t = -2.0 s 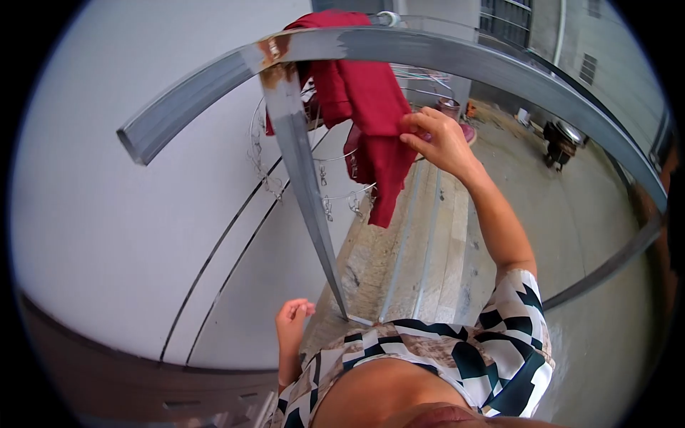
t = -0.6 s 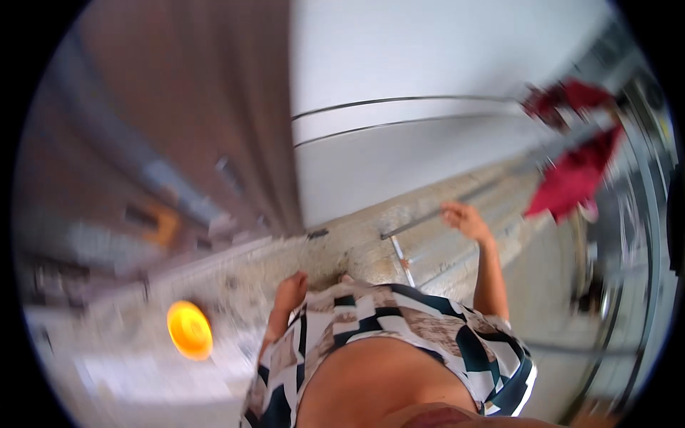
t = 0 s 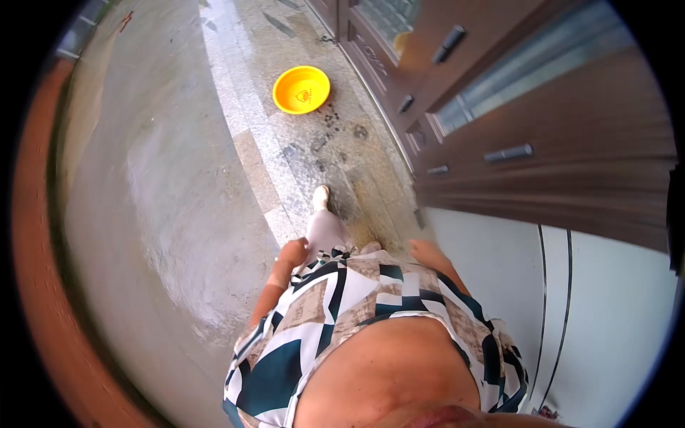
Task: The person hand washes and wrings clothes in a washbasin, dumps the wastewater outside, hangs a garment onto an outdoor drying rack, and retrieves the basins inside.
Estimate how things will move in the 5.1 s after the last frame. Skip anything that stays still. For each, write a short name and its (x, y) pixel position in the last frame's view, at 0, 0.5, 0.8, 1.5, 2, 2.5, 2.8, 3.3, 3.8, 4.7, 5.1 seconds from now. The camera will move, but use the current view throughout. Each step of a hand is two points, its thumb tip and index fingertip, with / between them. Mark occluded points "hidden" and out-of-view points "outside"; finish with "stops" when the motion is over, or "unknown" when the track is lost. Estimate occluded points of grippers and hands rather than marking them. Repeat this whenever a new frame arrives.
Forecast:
orange-yellow duck basin: (301, 90) (301, 90) (301, 90) (301, 90) (293, 87) (248, 22) (195, 18) outside outside outside outside
brown door leaf with glass panel: (387, 32) (387, 32) (387, 32) (387, 32) (387, 32) (387, 32) (387, 32) outside outside (326, 59) (276, 46)
left hand: (308, 248)/(308, 244) (234, 160)/(235, 159) (233, 137)/(233, 138) (242, 95)/(237, 100) (239, 98)/(238, 100) (228, 38)/(230, 50) (185, 36)/(190, 35) (210, 12)/(213, 13) outside outside outside
right hand: (411, 250)/(410, 243) (378, 179)/(378, 180) (353, 115)/(351, 117) (320, 67)/(324, 67) (308, 86)/(314, 89) (258, 18)/(260, 21) outside outside outside outside outside

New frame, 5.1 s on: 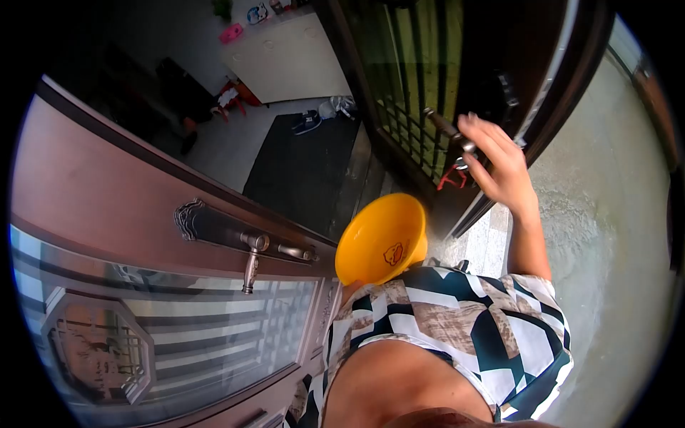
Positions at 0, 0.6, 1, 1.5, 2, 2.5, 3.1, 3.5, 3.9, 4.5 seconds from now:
orange-yellow duck basin: (381, 240) (355, 203) (309, 165) (258, 124) (226, 133) (217, 131) (210, 134) (184, 139) (169, 155) (137, 178)
brown door leaf with glass panel: (449, 96) (470, 97) (479, 123) (488, 121) (472, 119) (442, 132) hidden hidden hidden hidden
left hand: (363, 275)/(365, 274) (346, 241)/(348, 240) (307, 200)/(305, 199) (260, 154)/(258, 158) (229, 157)/(229, 161) (222, 151)/(223, 154) (213, 157)/(213, 159) (188, 160)/(190, 162) (172, 172)/(174, 176) (145, 178)/(145, 180)
right hand: (476, 158)/(470, 128) (482, 125)/(492, 126) (503, 147)/(511, 149) (508, 138)/(514, 143) (334, 134)/(338, 137) (289, 123)/(292, 124) (262, 100)/(264, 101) (243, 110)/(246, 110) (224, 111)/(226, 110) (167, 137)/(167, 138)

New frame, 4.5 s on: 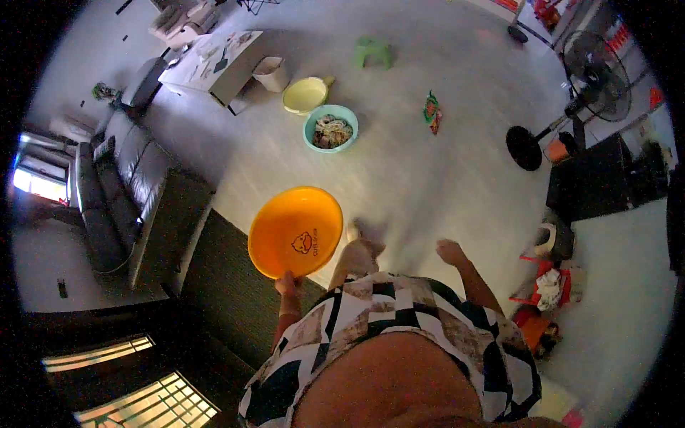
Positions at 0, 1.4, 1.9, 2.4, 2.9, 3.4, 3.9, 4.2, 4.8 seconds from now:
orange-yellow duck basin: (295, 232) (369, 84) (365, 81) (359, 97) (363, 103) (369, 110) (366, 105) (365, 104) (373, 109)
light blue basin: (331, 129) (331, 129) (331, 129) (331, 129) (331, 129) (331, 129) (331, 129) (331, 129) (328, 157)
left hand: (293, 269)/(290, 268) (355, 99)/(351, 106) (326, 100)/(326, 106) (336, 139)/(338, 143) (337, 139)/(330, 140) (332, 139)/(317, 140) (326, 130)/(322, 130) (317, 109)/(316, 111) (334, 158)/(339, 166)
right hand: (437, 250)/(437, 244) (400, 79)/(398, 86) (380, 82)/(382, 84) (374, 96)/(375, 98) (376, 105)/(377, 107) (382, 107)/(384, 109) (378, 108)/(379, 110) (378, 104)/(379, 107) (384, 112)/(385, 116)

